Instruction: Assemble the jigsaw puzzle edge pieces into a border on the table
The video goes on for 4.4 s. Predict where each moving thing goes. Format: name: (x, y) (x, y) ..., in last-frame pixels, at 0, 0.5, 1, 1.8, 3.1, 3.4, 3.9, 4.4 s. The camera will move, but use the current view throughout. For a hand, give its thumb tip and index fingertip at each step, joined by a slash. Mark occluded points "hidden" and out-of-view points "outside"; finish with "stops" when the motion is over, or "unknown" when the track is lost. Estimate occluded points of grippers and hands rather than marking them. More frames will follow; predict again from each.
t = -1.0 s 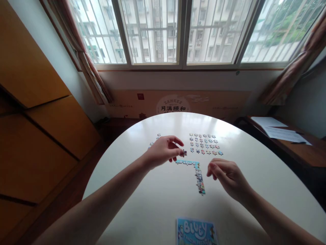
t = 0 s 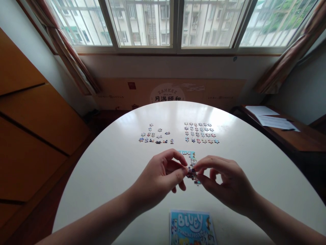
dark red and purple puzzle piece: (192, 173) (193, 174) (190, 169) (148, 151) (152, 152) stops
left hand: (193, 173)/(187, 169) (196, 178)/(189, 169) (189, 174)/(190, 169) (148, 150)/(146, 151) (162, 161)/(162, 149) (162, 161)/(162, 149) (159, 155)/(159, 146) (150, 140)/(152, 140)
right hand: (200, 175)/(194, 173) (200, 175)/(191, 171) (201, 171)/(195, 170) (205, 163)/(201, 164) (201, 163)/(197, 164) (202, 164)/(198, 164) (202, 164)/(198, 163) (204, 160)/(200, 160)

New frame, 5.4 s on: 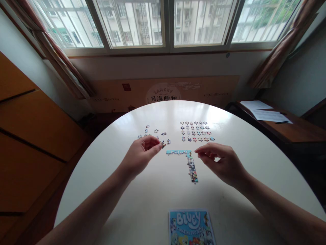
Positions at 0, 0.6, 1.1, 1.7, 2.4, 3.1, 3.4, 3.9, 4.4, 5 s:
black, white and teal puzzle piece: (163, 144) (185, 167) (187, 167) (189, 165) (194, 172) (196, 181) stops
left hand: (163, 146)/(161, 147) (185, 165)/(179, 170) (187, 167)/(180, 172) (190, 168)/(184, 172) (191, 176)/(191, 175) (193, 182)/(194, 184) stops
right hand: (200, 155)/(196, 156) (189, 169)/(189, 168) (193, 167)/(190, 164) (193, 172)/(190, 166) (198, 180)/(197, 176) (203, 187)/(200, 184) (205, 182)/(201, 180) (203, 181)/(201, 178) stops

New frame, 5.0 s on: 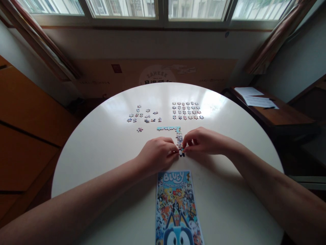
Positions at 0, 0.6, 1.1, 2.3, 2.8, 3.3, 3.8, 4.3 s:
black, white and teal puzzle piece: (182, 153) (182, 154) (181, 153) (136, 129) stops
light blue patterned puzzle piece: (131, 116) (131, 116) (131, 116) (131, 116) (131, 116) (131, 116) (128, 117) (155, 119)
left hand: (177, 153)/(178, 155) (177, 153)/(179, 156) (178, 153)/(180, 155) (130, 124)/(132, 128) (116, 116)/(120, 116) (125, 117)/(129, 117) (126, 118)/(127, 118) (155, 122)/(153, 122)
right hand: (186, 151)/(184, 150) (188, 145)/(182, 146) (186, 156)/(183, 154) (185, 139)/(184, 143) (187, 134)/(185, 138) (186, 135)/(184, 138) (186, 134)/(184, 138) (183, 133)/(180, 134)

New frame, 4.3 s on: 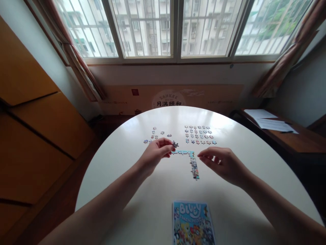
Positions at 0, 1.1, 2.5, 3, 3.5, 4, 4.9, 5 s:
light blue patterned puzzle piece: (175, 145) (193, 166) (191, 165) (191, 167) (155, 149) (145, 153) stops
left hand: (175, 148)/(173, 147) (193, 166)/(192, 172) (195, 170)/(194, 175) (192, 169)/(191, 172) (155, 147)/(152, 154) (144, 152)/(140, 155) (149, 135)/(151, 136) (149, 134)/(150, 135)
right hand: (201, 159)/(198, 160) (195, 171)/(194, 173) (193, 171)/(192, 167) (193, 170)/(192, 169) (195, 166)/(192, 163) (201, 160)/(197, 161) (205, 152)/(201, 153) (205, 152)/(201, 153)

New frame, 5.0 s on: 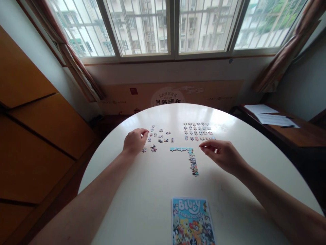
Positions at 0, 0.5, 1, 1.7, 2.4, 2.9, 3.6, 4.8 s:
left hand: (147, 132)/(149, 133) (141, 131)/(143, 129) (138, 131)/(141, 129) (135, 137)/(138, 136) (141, 141)/(144, 140) (142, 141)/(144, 141) (142, 142)/(141, 142) (146, 141)/(153, 140)

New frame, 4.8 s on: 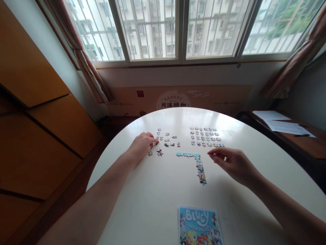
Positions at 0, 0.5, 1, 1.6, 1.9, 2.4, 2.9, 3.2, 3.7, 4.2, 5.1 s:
navy and white puzzle piece: hidden (155, 145) (189, 164) (199, 172) (199, 173) (198, 174) (197, 172) (194, 171) (177, 167) (177, 166) (171, 167)
left hand: (153, 143)/(159, 143) (154, 145)/(154, 145) (189, 164)/(191, 164) (200, 174)/(199, 172) (197, 169)/(198, 173) (197, 174)/(196, 179) (198, 173)/(195, 179) (193, 173)/(189, 177) (176, 168)/(172, 169) (179, 166)/(176, 164) (159, 139)/(159, 140)
right hand: (211, 156)/(208, 156) (212, 155)/(209, 156) (205, 166)/(200, 162) (202, 179)/(199, 175) (203, 179)/(202, 175) (205, 178)/(203, 174) (212, 166)/(210, 168) (212, 161)/(211, 162) stops

